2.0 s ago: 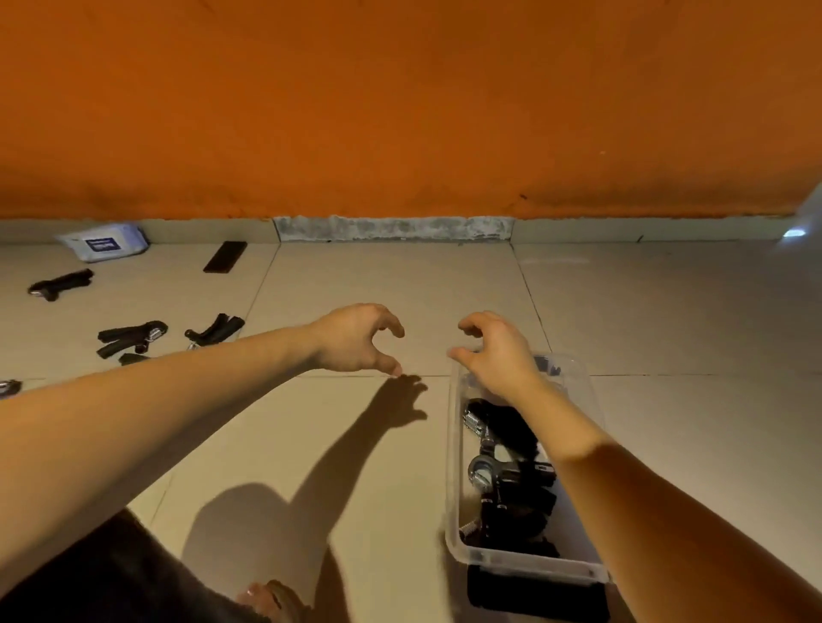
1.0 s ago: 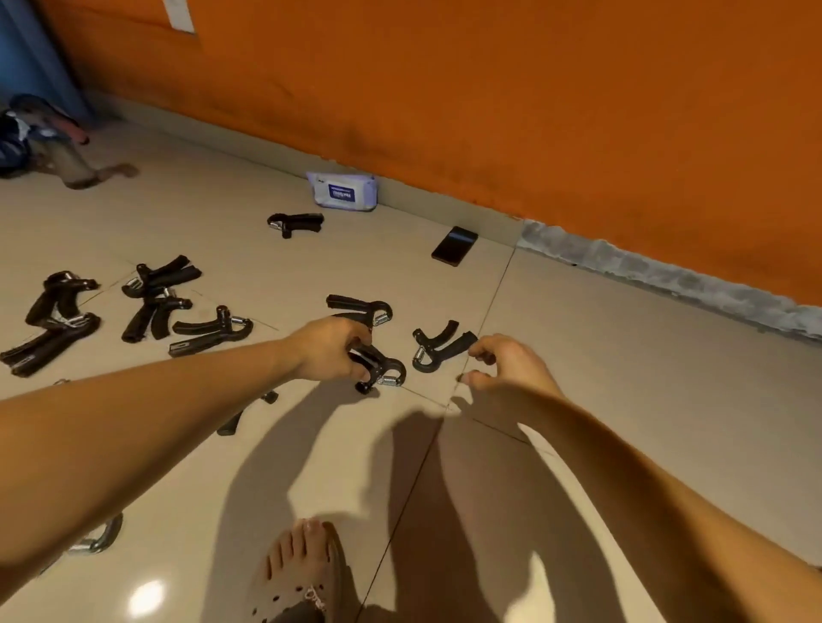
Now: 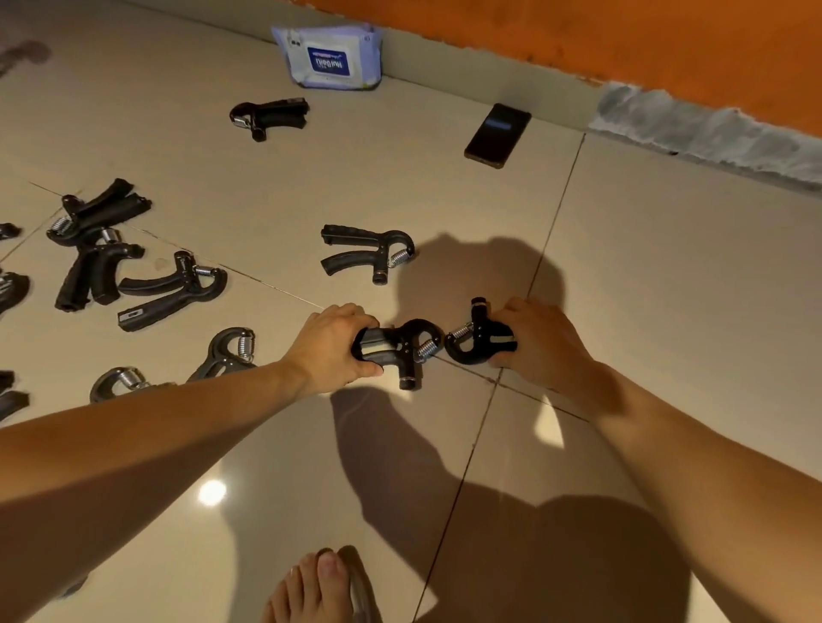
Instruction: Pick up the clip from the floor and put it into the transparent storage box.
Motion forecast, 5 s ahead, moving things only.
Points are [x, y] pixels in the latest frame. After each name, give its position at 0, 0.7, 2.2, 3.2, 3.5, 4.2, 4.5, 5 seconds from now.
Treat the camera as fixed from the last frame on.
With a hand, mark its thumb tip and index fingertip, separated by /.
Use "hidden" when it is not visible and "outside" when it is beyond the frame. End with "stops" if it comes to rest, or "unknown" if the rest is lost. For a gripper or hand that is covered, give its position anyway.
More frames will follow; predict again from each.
black hand grip strengthener: [399, 348] [776, 476] hidden outside outside hidden hidden hidden
black hand grip strengthener: [480, 337] outside outside outside outside hidden hidden hidden
left hand: [382, 369]/[380, 334] [753, 533]/[725, 407] outside outside outside unknown
right hand: [487, 362]/[489, 331] outside outside outside outside outside outside unknown

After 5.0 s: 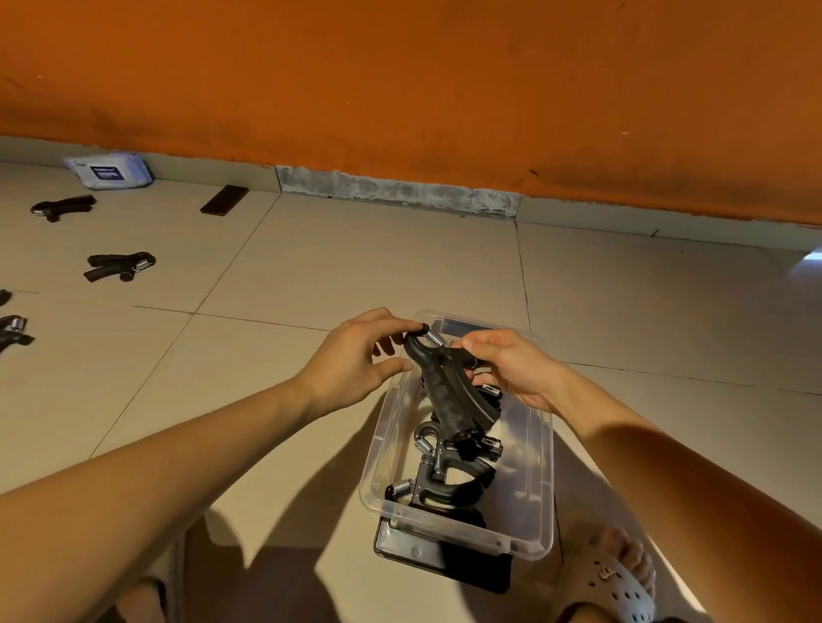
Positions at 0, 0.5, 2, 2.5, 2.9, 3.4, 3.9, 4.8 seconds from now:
black hand grip strengthener: [450, 383] [458, 366] [447, 417] [442, 444] [442, 440] [448, 447] stops
left hand: [411, 362]/[424, 325] [425, 359]/[412, 349] [393, 422]/[406, 360] [390, 435]/[406, 358] [388, 435]/[403, 359] [373, 411]/[379, 359] [89, 306]/[120, 265] outside
right hand: [460, 345]/[447, 355] [441, 337]/[433, 331] [461, 434]/[471, 409] [458, 460]/[464, 429] [453, 460]/[462, 437] [434, 391]/[445, 375] [136, 276]/[170, 249] outside

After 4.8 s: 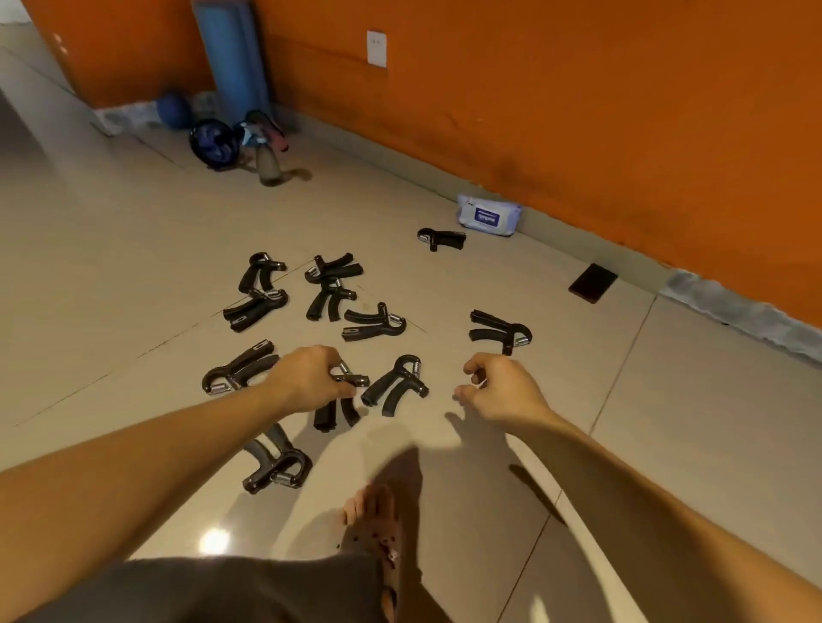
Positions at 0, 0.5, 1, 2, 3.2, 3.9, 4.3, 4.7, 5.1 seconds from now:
black hand grip strengthener: [338, 398] [342, 386] [342, 383] [504, 371] hidden outside outside outside outside
black hand grip strengthener: [396, 384] [390, 381] [428, 408] [600, 426] hidden outside outside outside outside
left hand: [359, 389]/[340, 369] [363, 399]/[326, 389] [350, 404]/[327, 383] [516, 397]/[487, 352] unknown
right hand: [453, 385]/[463, 367] [399, 402]/[381, 370] [404, 402]/[421, 389] [600, 461]/[615, 430] unknown

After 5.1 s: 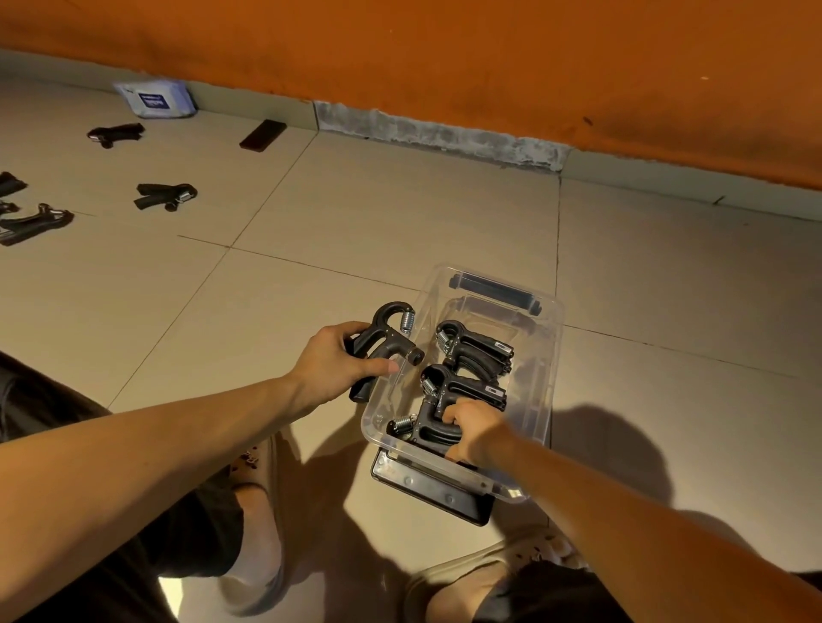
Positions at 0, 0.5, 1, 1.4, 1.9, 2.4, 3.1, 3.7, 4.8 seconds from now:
black hand grip strengthener: [384, 343] [412, 324] [431, 329] [458, 340] [477, 346] [470, 322] [456, 298] [456, 363] [451, 383]
left hand: [398, 366]/[386, 335] [429, 344]/[410, 316] [407, 293]/[413, 292] [425, 322]/[437, 281] [440, 333]/[458, 290] [434, 307]/[429, 297] [424, 267]/[417, 283] [396, 382]/[414, 320] [392, 389]/[412, 318]
right hand: [443, 455]/[444, 414] [455, 347]/[454, 344] [471, 320]/[464, 318] [487, 298]/[478, 302] [486, 289]/[479, 308] [458, 320]/[464, 284] [465, 320]/[474, 267] [470, 379]/[479, 345] [461, 399]/[479, 358]

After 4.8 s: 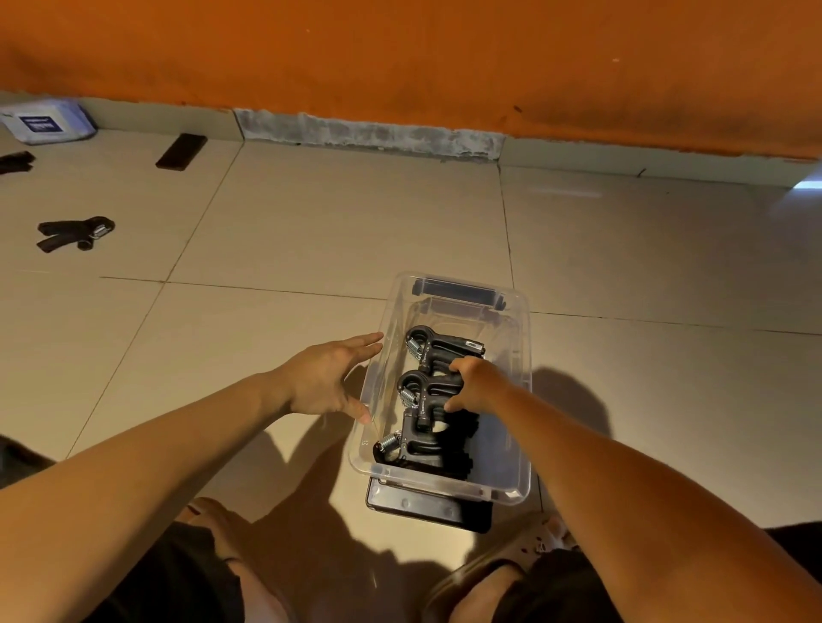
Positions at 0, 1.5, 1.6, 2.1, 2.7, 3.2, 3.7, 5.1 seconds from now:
black hand grip strengthener: [430, 392] hidden hidden hidden hidden hidden hidden [445, 399]
black hand grip strengthener: hidden outside outside outside outside outside outside [329, 372]
black hand grip strengthener: hidden outside outside outside outside outside outside [441, 363]
left hand: [375, 415]/[382, 335] outside outside outside outside outside outside [360, 381]/[330, 359]
right hand: [444, 407]/[453, 362] outside outside outside outside outside outside [419, 367]/[440, 349]

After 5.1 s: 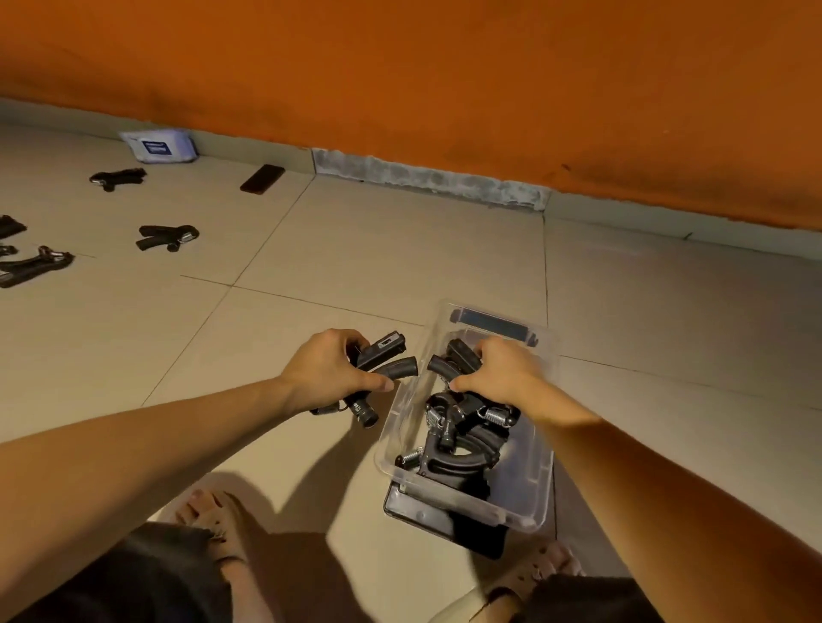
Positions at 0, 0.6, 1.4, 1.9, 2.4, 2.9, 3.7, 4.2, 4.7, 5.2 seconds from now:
black hand grip strengthener: [369, 374] [397, 389] [396, 388] [400, 391] [398, 392] [398, 386] [402, 383] stops
black hand grip strengthener: [470, 384] [472, 410] [466, 419] [458, 424] [451, 410] [470, 365] [473, 371] [467, 371] stops
left hand: [396, 385]/[370, 363] [416, 397]/[399, 375] [413, 397]/[399, 377] [419, 401]/[403, 379] [421, 404]/[404, 382] [418, 396]/[404, 375] [421, 391]/[408, 373] stops
right hand: [448, 384]/[470, 371] [458, 401]/[489, 378] [495, 410]/[452, 376] [481, 428]/[462, 382] [472, 406]/[466, 394] [487, 357]/[483, 351] [497, 347]/[499, 360] [488, 365]/[490, 363] [489, 358]/[492, 369] [474, 392]/[485, 374]

